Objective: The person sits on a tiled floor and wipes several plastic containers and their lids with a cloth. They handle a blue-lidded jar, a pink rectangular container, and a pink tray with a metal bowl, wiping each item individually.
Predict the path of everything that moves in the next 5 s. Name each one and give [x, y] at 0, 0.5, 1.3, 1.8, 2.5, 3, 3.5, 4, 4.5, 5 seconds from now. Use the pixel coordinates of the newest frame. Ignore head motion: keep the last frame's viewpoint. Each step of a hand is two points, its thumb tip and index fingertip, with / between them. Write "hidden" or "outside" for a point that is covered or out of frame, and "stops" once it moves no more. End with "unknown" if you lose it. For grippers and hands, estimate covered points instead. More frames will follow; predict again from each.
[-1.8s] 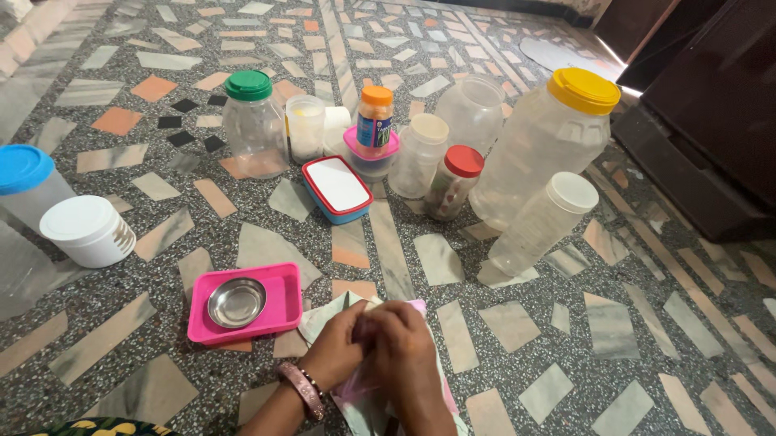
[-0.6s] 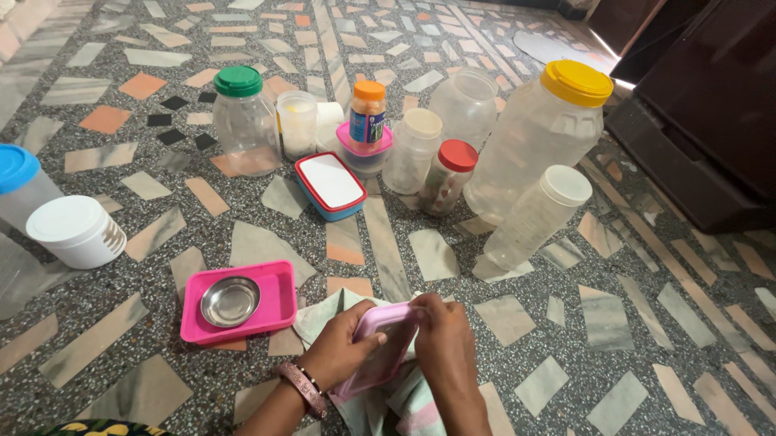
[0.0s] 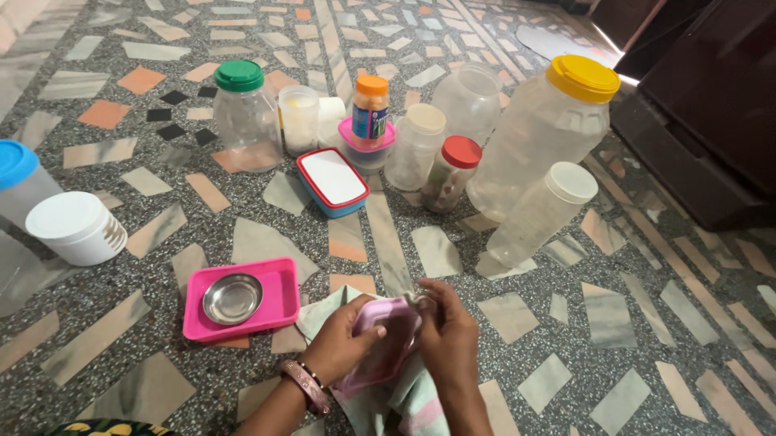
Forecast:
light pink rectangular lid: [381, 345] [370, 318] [378, 344] [380, 340] [380, 346] [385, 343] [384, 344] [379, 342] [370, 344] [376, 341]
pale green cloth with pink stripes: [406, 390] [403, 362] [397, 392] [400, 386] [394, 399] [399, 393] [404, 388] [393, 397] [379, 397] [403, 387]
left hand: [383, 332]/[385, 312] [368, 308]/[365, 298] [381, 336]/[391, 314] [385, 334]/[392, 316] [374, 339]/[390, 313] [380, 337]/[387, 315] [387, 334]/[390, 314] [375, 329]/[387, 307] [367, 339]/[383, 312] [371, 332]/[371, 314]
right hand: [421, 302]/[418, 285] [436, 303]/[426, 294] [399, 310]/[392, 303] [405, 305]/[402, 295] [396, 313]/[390, 302] [402, 304]/[402, 298] [414, 300]/[412, 293] [398, 306]/[395, 300] [378, 326]/[374, 314] [416, 298]/[415, 293]

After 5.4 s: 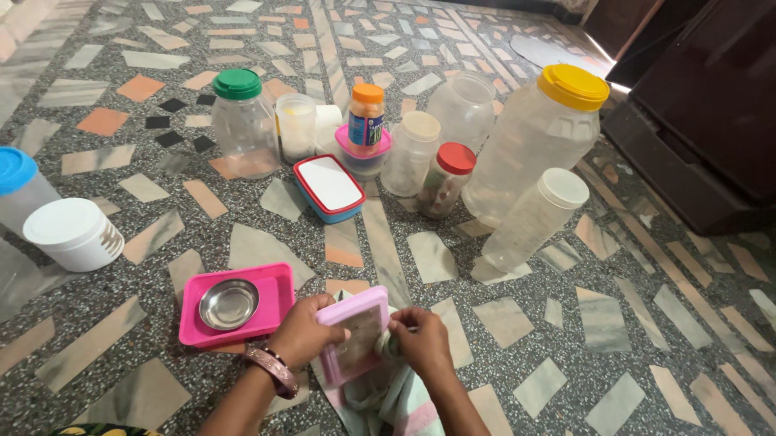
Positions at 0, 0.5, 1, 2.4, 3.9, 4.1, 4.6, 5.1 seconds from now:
light pink rectangular lid: [354, 337] [357, 332] [360, 338] [371, 339] [370, 337] [359, 333] [369, 340] [362, 320]
pale green cloth with pink stripes: [390, 390] [376, 397] [378, 390] [386, 394] [376, 395] [371, 400] [388, 390] [390, 381]
left hand: [347, 334]/[340, 323] [365, 335]/[354, 308] [370, 346]/[360, 321] [372, 344]/[376, 326] [373, 342]/[375, 326] [367, 343]/[377, 330] [371, 342]/[374, 322] [344, 293]/[351, 298]
right hand: [392, 321]/[395, 317] [369, 326]/[375, 302] [383, 316]/[383, 299] [404, 324]/[402, 317] [402, 318]/[406, 311] [378, 323]/[379, 312] [415, 325]/[412, 324] [428, 314]/[430, 317]

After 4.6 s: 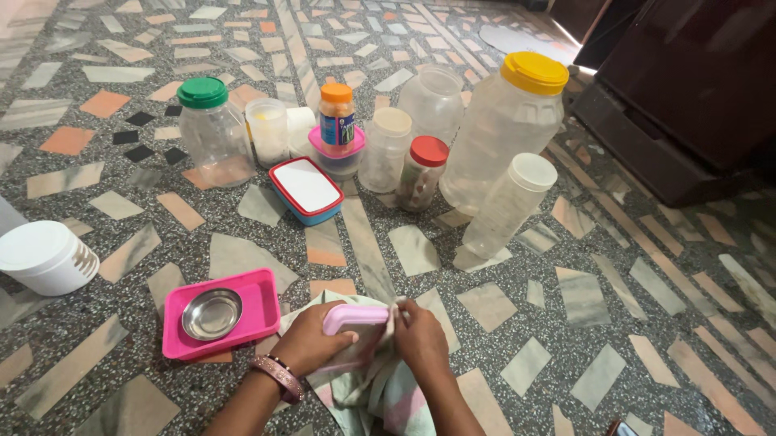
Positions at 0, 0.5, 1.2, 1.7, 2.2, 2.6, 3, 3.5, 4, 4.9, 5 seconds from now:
light pink rectangular lid: [354, 337] [344, 318] [356, 311] [343, 311] [342, 301] [356, 324] [356, 302] [366, 309] [344, 338] [343, 344] [343, 345]
pale green cloth with pink stripes: [376, 385] [378, 375] [392, 352] [403, 365] [392, 353] [375, 391] [398, 358] [404, 353] [365, 391] [369, 399] [369, 400]
left hand: [354, 339]/[356, 319] [325, 293]/[333, 298] [307, 284]/[345, 292] [291, 280]/[332, 286] [283, 275]/[321, 278] [318, 290]/[356, 294] [315, 292]/[349, 302] [331, 304]/[352, 323] [333, 299]/[332, 334] [334, 316]/[334, 338] [334, 315]/[332, 338]
right hand: [399, 318]/[396, 318] [411, 307]/[414, 309] [306, 353]/[336, 296] [344, 322]/[387, 290] [286, 377]/[317, 306] [356, 309]/[399, 269] [312, 359]/[330, 299] [354, 337]/[347, 298] [368, 334]/[385, 299] [369, 338]/[384, 300] [364, 353]/[381, 303]

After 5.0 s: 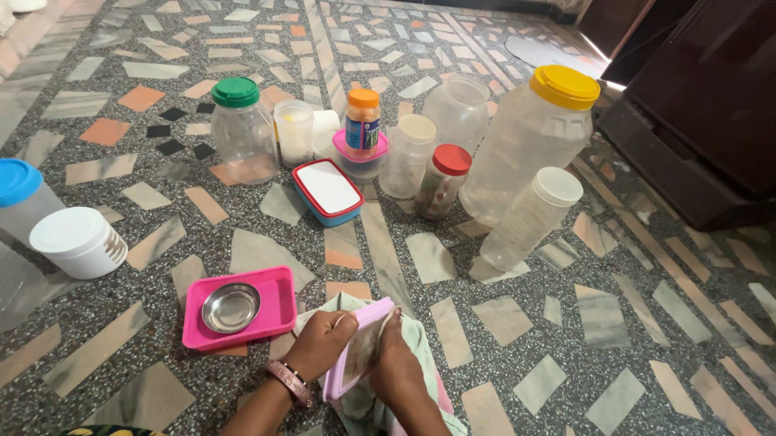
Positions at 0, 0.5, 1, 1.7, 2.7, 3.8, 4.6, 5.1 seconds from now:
light pink rectangular lid: [360, 349] [346, 357] [353, 352] [339, 337] [381, 313] [345, 335] [327, 383] [327, 383]
pale green cloth with pink stripes: [382, 406] [381, 403] [376, 400] [404, 346] [389, 385] [395, 363] [386, 378] [390, 346]
small steel bowl: [230, 308] [230, 308] [230, 308] [230, 308] [230, 308] [230, 308] [202, 290] [243, 262]
left hand: [354, 318]/[350, 340] [357, 323]/[351, 343] [354, 318]/[350, 340] [312, 294]/[332, 305] [347, 308]/[357, 301] [323, 304]/[348, 304] [245, 299]/[228, 301] [249, 271]/[245, 275]
right hand: [379, 358]/[399, 309] [393, 347]/[391, 310] [378, 340]/[376, 321] [366, 358]/[369, 314] [433, 304]/[437, 296] [342, 351]/[390, 312] [411, 314]/[407, 316] [426, 323]/[412, 307]

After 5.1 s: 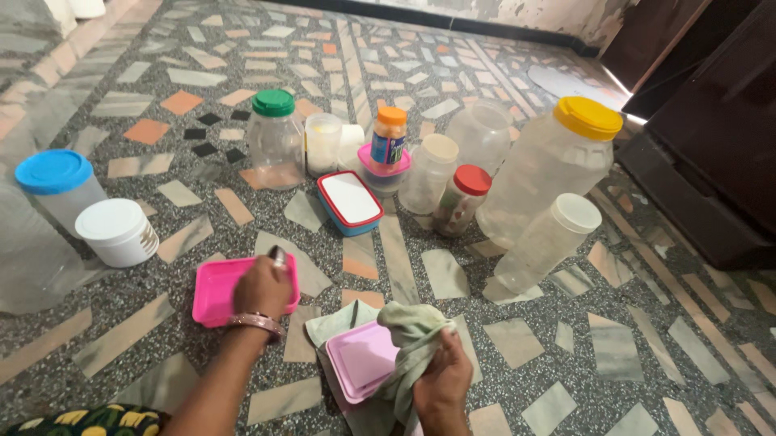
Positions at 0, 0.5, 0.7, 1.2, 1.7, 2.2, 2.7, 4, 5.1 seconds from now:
pale green cloth with pink stripes: [410, 351] [407, 367] [397, 373] [399, 380] [399, 378] [407, 381] [391, 375] [344, 368] [416, 371]
small steel bowl: [276, 259] [390, 322] [398, 325] [403, 331] [405, 321] [416, 334] [374, 328] [346, 322] [382, 347]
left hand: [279, 269]/[274, 273] [378, 307]/[383, 311] [392, 328]/[393, 331] [410, 351]/[408, 356] [398, 352]/[404, 346] [400, 338]/[405, 339] [363, 295]/[382, 290] [338, 313]/[368, 292] [373, 329]/[371, 318]
right hand: [447, 332]/[433, 315] [373, 342]/[390, 309] [399, 330]/[408, 304] [444, 322]/[412, 317] [425, 332]/[401, 322] [449, 330]/[428, 319] [408, 331]/[389, 324] [321, 397]/[335, 359] [447, 323]/[429, 326]

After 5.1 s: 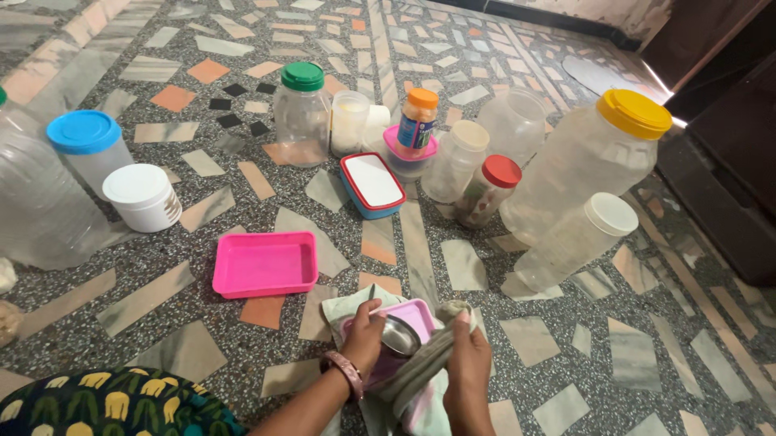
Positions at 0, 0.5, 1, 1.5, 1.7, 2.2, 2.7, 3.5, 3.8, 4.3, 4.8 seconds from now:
pale green cloth with pink stripes: [427, 361] [414, 366] [417, 341] [446, 353] [446, 352] [433, 344] [415, 332] [452, 326] [428, 368] [426, 387] [426, 387]
small steel bowl: [398, 335] [393, 333] [393, 333] [393, 333] [393, 333] [393, 333] [393, 333] [393, 333] [393, 333] [393, 333] [414, 334]
bright pink rectangular container: [266, 264] [266, 264] [271, 248] [364, 285] [385, 319] [397, 310] [385, 304] [412, 329] [411, 326] [352, 271] [374, 289]
left hand: [383, 316]/[381, 304] [361, 318]/[362, 302] [305, 261]/[297, 257] [345, 243]/[358, 248] [351, 266]/[374, 273] [361, 270]/[394, 286] [341, 261]/[376, 270] [393, 291]/[392, 327] [397, 281]/[380, 321] [328, 231]/[331, 273] [349, 250]/[346, 289]
right hand: [461, 316]/[442, 317] [446, 319]/[425, 320] [453, 318]/[435, 311] [487, 331]/[461, 319] [462, 349]/[445, 320] [365, 354]/[383, 295] [369, 354]/[409, 303] [449, 295]/[458, 273] [465, 294]/[450, 277] [432, 335]/[446, 350] [427, 332]/[443, 328]

